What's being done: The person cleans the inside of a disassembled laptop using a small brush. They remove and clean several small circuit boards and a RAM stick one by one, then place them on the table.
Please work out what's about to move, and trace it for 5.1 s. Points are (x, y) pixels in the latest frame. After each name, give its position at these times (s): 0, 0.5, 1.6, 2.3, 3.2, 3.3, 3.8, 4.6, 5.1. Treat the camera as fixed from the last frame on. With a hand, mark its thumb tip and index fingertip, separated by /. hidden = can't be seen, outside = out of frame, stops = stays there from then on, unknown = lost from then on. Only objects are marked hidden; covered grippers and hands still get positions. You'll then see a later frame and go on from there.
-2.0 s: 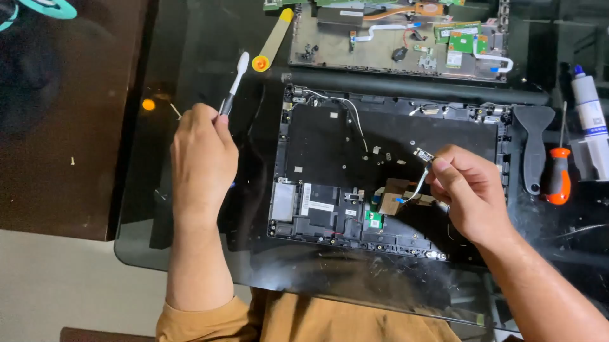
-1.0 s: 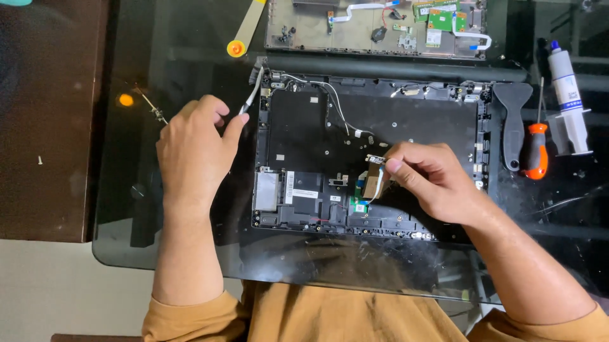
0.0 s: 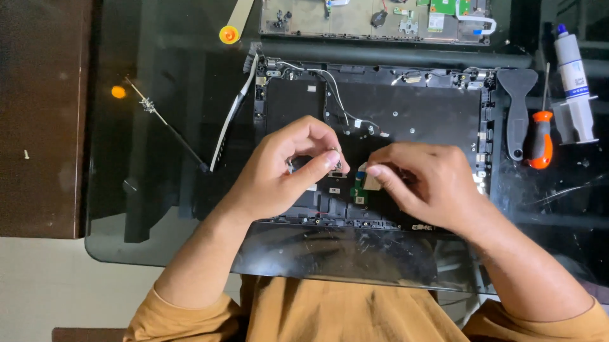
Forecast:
tiny board with thin white ribbon cable: (337, 165) (321, 155) (337, 172) (337, 173) (336, 169) (333, 165) (333, 156) (343, 149) (332, 101)
left hand: (337, 160)/(342, 154) (322, 166)/(315, 154) (329, 162)/(330, 174) (314, 162)/(329, 176) (334, 173)/(343, 163) (325, 176)/(344, 152) (323, 159)/(326, 155) (335, 151)/(334, 157) (332, 88)/(326, 93)
right hand: (372, 165)/(364, 162) (363, 171)/(364, 158) (355, 196)/(351, 164) (353, 204)/(357, 170) (351, 206)/(346, 167) (350, 204)/(346, 168) (350, 206)/(347, 169) (363, 190)/(369, 158) (349, 212)/(362, 209)

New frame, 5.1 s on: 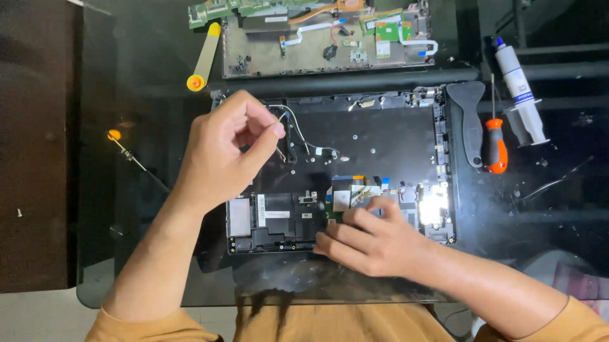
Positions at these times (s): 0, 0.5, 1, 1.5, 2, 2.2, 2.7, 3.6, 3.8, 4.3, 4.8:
white and black toothbrush: (204, 150) (204, 150) (204, 150) (204, 150) (204, 150) (204, 150) (193, 142) (311, 173) (318, 177) (311, 178) (312, 178)
tiny board with thin white ribbon cable: (280, 141) (313, 58) (312, 56) stops
tiny green circuit board: (351, 44) (351, 44) (355, 82) (359, 121) (363, 160) (368, 174) (365, 160) (364, 159) (351, 173) (371, 158) hidden
left hand: (278, 130)/(272, 135) (315, 39)/(317, 35) (343, 46)/(357, 34) (334, 37)/(344, 60) (350, 175)/(359, 160) (340, 198)/(340, 176) (191, 153)/(186, 154) (305, 182)/(309, 173) (310, 186)/(317, 175) stops
right hand: (313, 239)/(324, 235) (311, 267)/(322, 261) (311, 267)/(316, 264) (309, 268)/(317, 262) (367, 179)/(371, 151) (356, 181)/(357, 172) (363, 180)/(353, 150) (360, 167)/(362, 158) (348, 180)/(350, 173) (366, 165)/(366, 160) (361, 168)/(360, 162)

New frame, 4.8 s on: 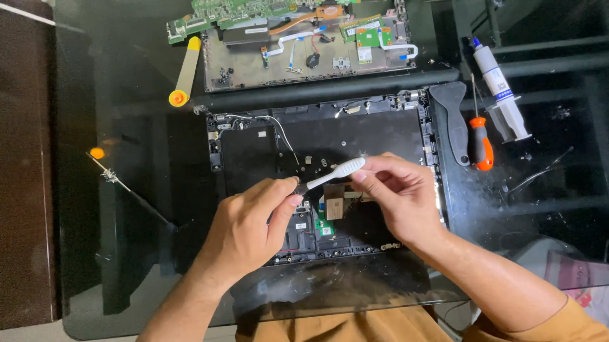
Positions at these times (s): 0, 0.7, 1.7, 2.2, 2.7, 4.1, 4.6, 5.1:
white and black toothbrush: (303, 188) (299, 188) (297, 188) (301, 189) (301, 189) (308, 194) (290, 177) (296, 183)
tiny green circuit board: hidden hidden hidden hidden hidden (365, 174) (360, 163) (352, 172)
left hand: (297, 198)/(306, 189) (293, 197)/(304, 188) (292, 199)/(301, 190) (294, 197)/(303, 189) (296, 196)/(303, 190) (302, 199)/(306, 191) (287, 184)/(290, 176) (296, 193)/(297, 184)
right hand: (351, 174)/(350, 168) (346, 174)/(347, 170) (356, 170)/(355, 166) (342, 179)/(343, 176) (341, 179)/(340, 176) (361, 171)/(354, 195) (372, 165)/(365, 191) (364, 171)/(361, 197)

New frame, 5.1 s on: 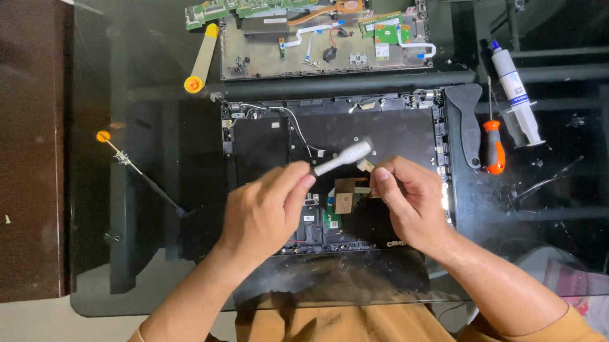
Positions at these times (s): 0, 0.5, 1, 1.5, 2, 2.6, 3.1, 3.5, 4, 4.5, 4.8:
white and black toothbrush: (311, 174) (322, 180) (305, 171) (318, 187) (295, 169) (294, 166) (307, 170) (306, 173) (309, 148) (275, 133) (279, 139)
tiny green circuit board: (366, 166) (344, 195) (372, 173) (368, 172) (364, 171) (362, 161) (361, 163) (361, 164) (344, 124) (341, 129) (338, 134)
left hand: (310, 184)/(310, 176) (339, 206)/(338, 195) (322, 190)/(321, 177) (308, 190)/(323, 178) (289, 177)/(298, 161) (289, 174)/(297, 158) (299, 177)/(310, 163) (299, 181)/(309, 167) (301, 153)/(313, 141) (266, 141)/(280, 128) (270, 146)/(285, 131)
right hand: (379, 166)/(374, 192) (349, 182)/(346, 204) (358, 175)/(356, 177) (359, 176)/(355, 164) (367, 173)/(362, 165) (363, 169)/(360, 161) (360, 171)/(357, 156) (360, 170)/(358, 156) (349, 140)/(346, 121) (341, 138)/(340, 124) (342, 143)/(356, 120)

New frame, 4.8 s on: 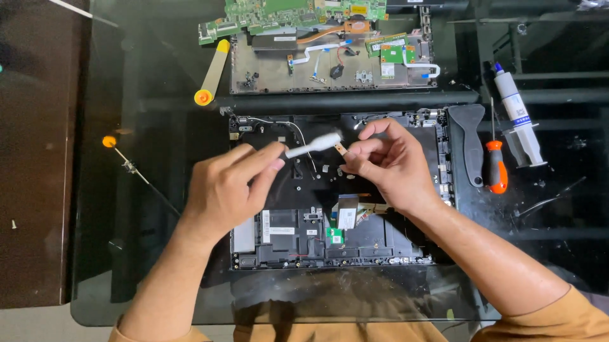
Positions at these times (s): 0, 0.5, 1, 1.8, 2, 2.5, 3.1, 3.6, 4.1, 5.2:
white and black toothbrush: (285, 155) (292, 148) (291, 156) (285, 144) (297, 150) (264, 136) (253, 136) (246, 137) (253, 138) (268, 154)
tiny green circuit board: (342, 150) (325, 170) (339, 154) (350, 134) (351, 137) (358, 129) (326, 65) (318, 72) stops
green circuit board with bent white ribbon cable: (397, 54) (397, 54) (397, 54) (397, 54) (397, 54) (397, 54) hidden hidden (393, 53) (339, 168)
left hand: (275, 161)/(290, 147) (313, 167)/(317, 173) (286, 159)/(296, 162) (276, 152)/(282, 149) (287, 158)/(298, 153) (260, 143)/(266, 135) (243, 145)/(247, 136) (238, 145)/(242, 137) (246, 147)/(248, 140) (301, 196)/(311, 172)
right hand: (345, 160)/(359, 138) (337, 178)/(336, 170) (345, 159)/(333, 157) (358, 139)/(350, 133) (355, 142)/(347, 134) (369, 129)/(355, 129) (331, 65)/(332, 64) (362, 36)/(367, 38) (398, 63)/(401, 28) (357, 171)/(356, 191)

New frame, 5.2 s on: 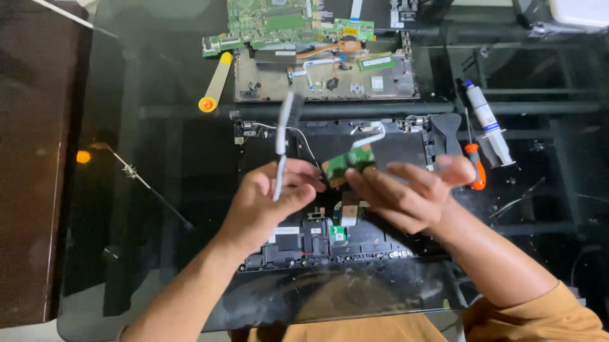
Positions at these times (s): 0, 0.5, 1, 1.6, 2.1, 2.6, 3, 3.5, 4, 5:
white and black toothbrush: (282, 152) (289, 159) (290, 169) (287, 172) (286, 173) (292, 175) (309, 169) (314, 173) (329, 177) (310, 158)
green circuit board with bent white ribbon cable: (348, 164) (335, 184) (347, 183) (343, 185) (342, 186) (343, 187) (372, 153) (372, 156) (360, 157) (368, 154)
left hand: (316, 189)/(320, 171) (319, 192)/(321, 188) (323, 198)/(329, 188) (319, 194)/(322, 188) (315, 194)/(317, 189) (317, 196)/(319, 191) (307, 178)/(313, 162) (310, 183)/(316, 164) (316, 188)/(340, 174) (293, 170)/(318, 154)
right hand: (362, 168)/(362, 186) (351, 186)/(343, 195) (364, 184)/(357, 213) (361, 187)/(351, 214) (358, 189)/(349, 217) (351, 191)/(347, 217) (378, 164)/(356, 164) (376, 166)/(363, 158) (364, 167)/(348, 158) (372, 164)/(358, 153)

